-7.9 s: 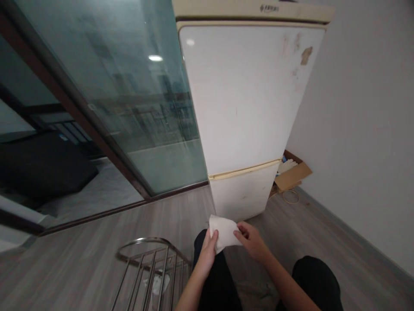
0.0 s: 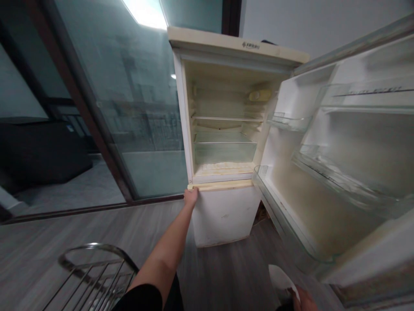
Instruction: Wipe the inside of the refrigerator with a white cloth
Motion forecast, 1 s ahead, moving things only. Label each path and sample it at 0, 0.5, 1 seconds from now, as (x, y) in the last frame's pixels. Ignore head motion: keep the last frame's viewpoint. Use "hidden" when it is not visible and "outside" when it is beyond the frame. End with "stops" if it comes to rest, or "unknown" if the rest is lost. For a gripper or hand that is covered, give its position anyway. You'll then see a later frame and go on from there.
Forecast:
small lower freezer door: (224, 214) (234, 226) (246, 240)

